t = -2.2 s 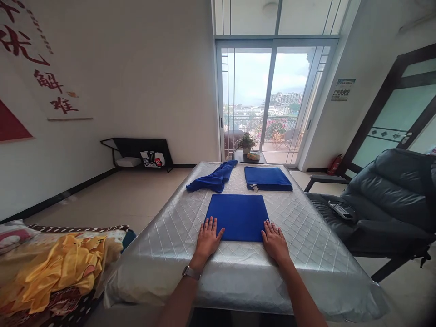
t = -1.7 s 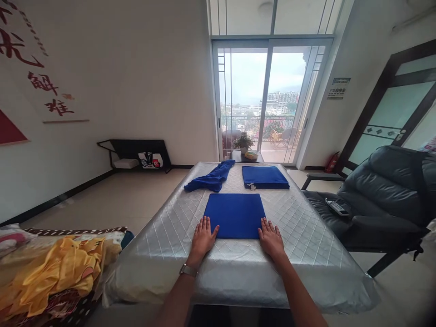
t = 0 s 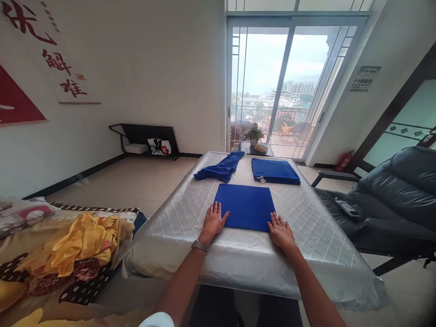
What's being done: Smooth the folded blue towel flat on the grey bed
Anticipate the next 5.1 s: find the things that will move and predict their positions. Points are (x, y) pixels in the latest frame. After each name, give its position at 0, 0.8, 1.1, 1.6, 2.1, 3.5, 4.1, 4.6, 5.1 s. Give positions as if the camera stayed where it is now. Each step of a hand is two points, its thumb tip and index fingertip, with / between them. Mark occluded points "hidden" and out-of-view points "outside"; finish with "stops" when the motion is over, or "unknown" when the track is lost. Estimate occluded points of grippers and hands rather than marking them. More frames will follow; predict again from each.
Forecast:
left hand: (228, 212)/(220, 203) (228, 218)/(217, 208) (228, 219)/(217, 208) (228, 221)/(217, 209) (227, 221)/(215, 209) (229, 215)/(220, 205) (230, 218)/(220, 207) (230, 219)/(220, 207) (261, 217)/(254, 207)

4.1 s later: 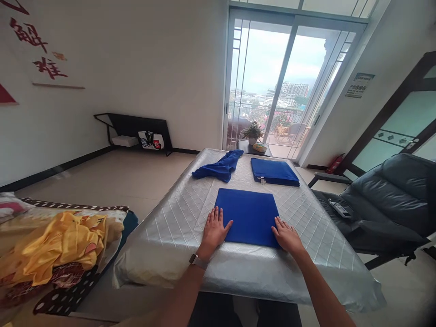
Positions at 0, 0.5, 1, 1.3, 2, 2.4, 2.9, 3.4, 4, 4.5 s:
left hand: (232, 221)/(221, 208) (232, 221)/(220, 209) (264, 220)/(257, 209) (278, 221)/(273, 212) (230, 212)/(223, 203) (229, 213)/(221, 203) (227, 211)/(218, 203) (258, 215)/(254, 204) (255, 206)/(247, 197) (230, 200)/(221, 194)

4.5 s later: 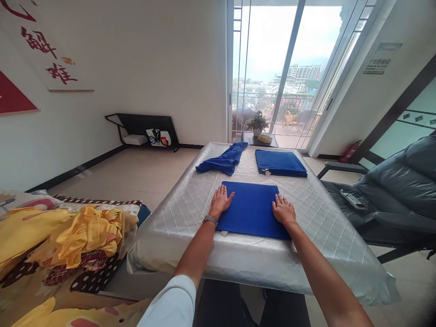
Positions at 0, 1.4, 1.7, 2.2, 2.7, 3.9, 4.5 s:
left hand: (233, 193)/(224, 187) (256, 199)/(252, 189) (281, 194)/(278, 188) (266, 192)/(261, 185) (236, 186)/(229, 181) (236, 186)/(230, 181) (241, 183)/(231, 179)
right hand: (274, 203)/(277, 196) (270, 194)/(274, 187) (273, 198)/(273, 189) (271, 194)/(274, 188) stops

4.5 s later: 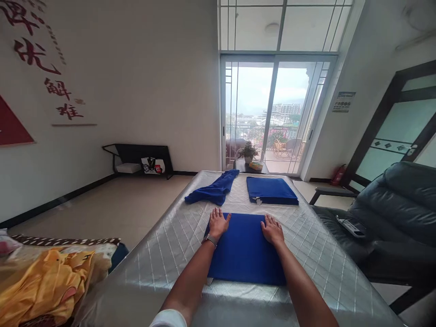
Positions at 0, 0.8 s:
left hand: (231, 214)/(221, 209) (274, 221)/(268, 215)

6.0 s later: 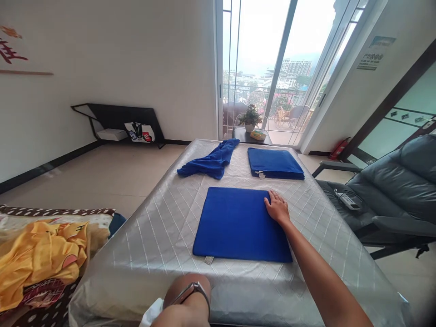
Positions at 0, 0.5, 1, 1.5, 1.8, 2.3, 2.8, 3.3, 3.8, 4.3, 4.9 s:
right hand: (266, 198)/(268, 191) (266, 198)/(268, 191) (268, 202)/(267, 193) (266, 199)/(268, 191) (266, 198)/(268, 190) (269, 199)/(269, 190) (266, 211)/(270, 201) stops

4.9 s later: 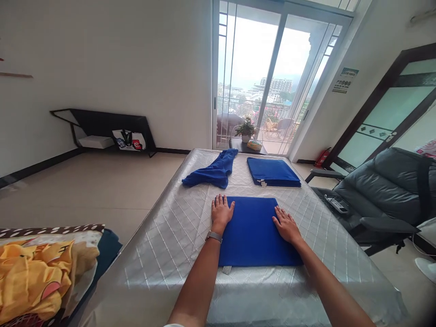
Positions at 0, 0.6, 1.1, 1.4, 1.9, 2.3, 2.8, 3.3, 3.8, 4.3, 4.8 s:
left hand: (233, 202)/(225, 195) (233, 203)/(225, 196) (233, 202)/(224, 195) (232, 202)/(225, 195) (285, 224)/(277, 212) (258, 228)/(251, 215) unknown
right hand: (274, 217)/(275, 207) (273, 218)/(274, 208) (275, 217)/(276, 208) (278, 227)/(279, 216) (279, 232)/(278, 220) (278, 230)/(279, 218) (281, 233)/(281, 221) (282, 245)/(283, 230) (283, 245)/(282, 231) unknown

